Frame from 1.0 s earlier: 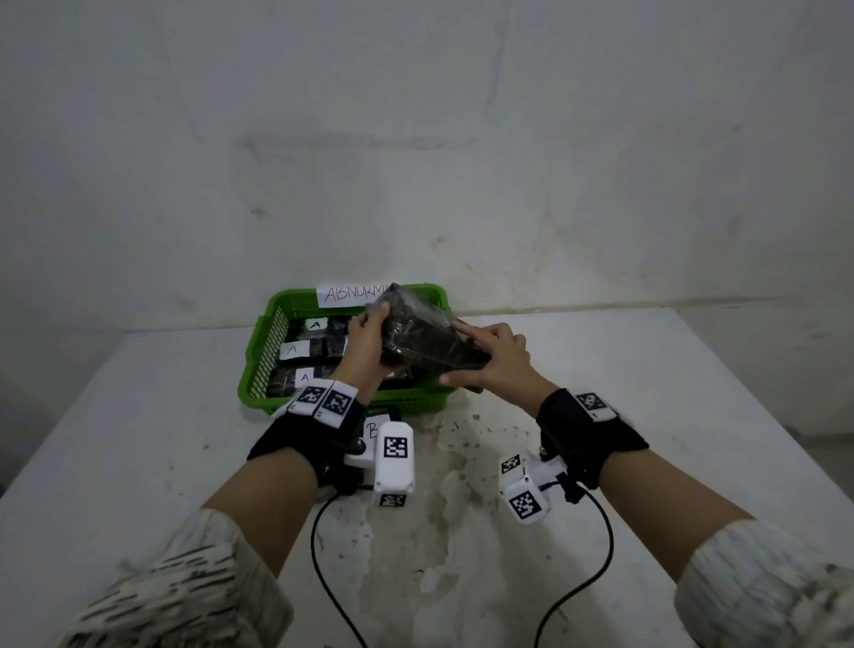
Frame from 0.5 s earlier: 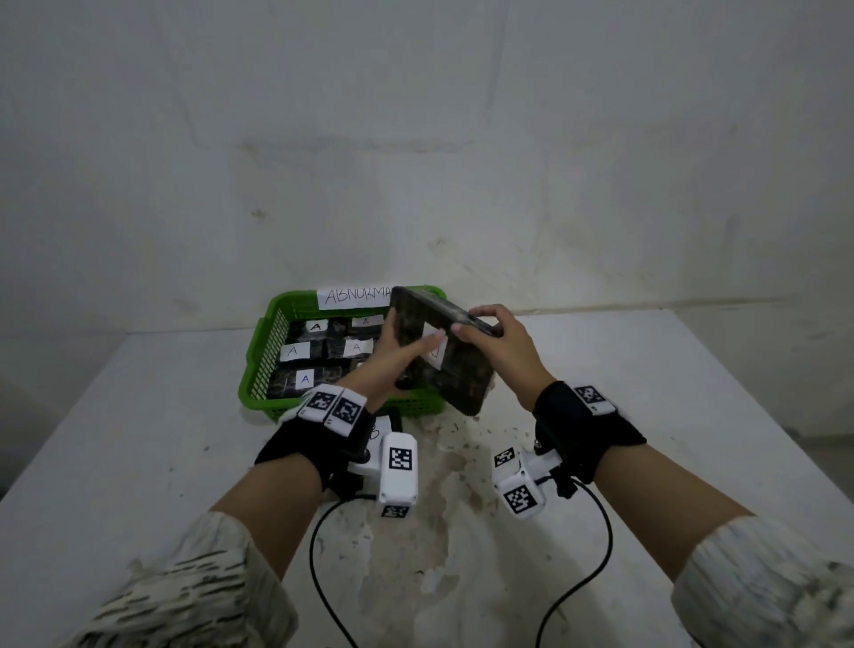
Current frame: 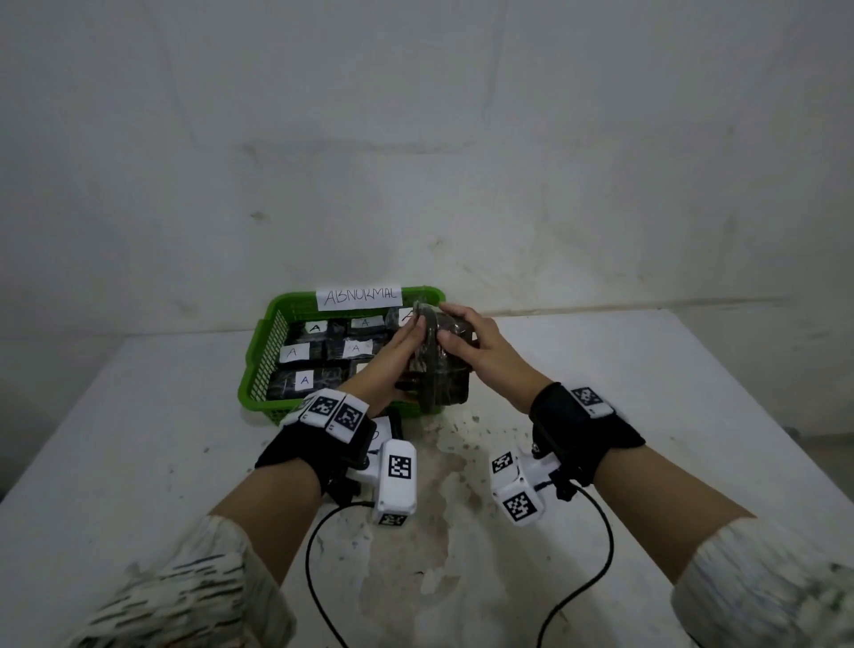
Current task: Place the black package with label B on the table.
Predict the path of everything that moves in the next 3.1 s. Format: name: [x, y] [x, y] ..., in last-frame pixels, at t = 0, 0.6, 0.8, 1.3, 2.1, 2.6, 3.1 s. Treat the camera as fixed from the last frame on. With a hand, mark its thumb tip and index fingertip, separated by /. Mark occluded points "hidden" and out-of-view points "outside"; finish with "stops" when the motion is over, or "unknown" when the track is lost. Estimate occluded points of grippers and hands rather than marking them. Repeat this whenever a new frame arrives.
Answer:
large black package labeled B: [439, 357] [442, 356] [439, 355] [463, 341] [470, 399] [473, 431] [458, 439]
left hand: [427, 312]/[439, 311] [424, 311]/[451, 331] [442, 325]/[441, 324] [425, 347]/[386, 321] [416, 406]/[415, 387] [419, 451]/[422, 432] [421, 449]/[406, 435]
right hand: [434, 329]/[434, 303] [422, 385]/[437, 310] [428, 375]/[448, 329] [475, 353]/[462, 343] [513, 398]/[509, 402] [514, 423]/[509, 425] [493, 455]/[505, 440]

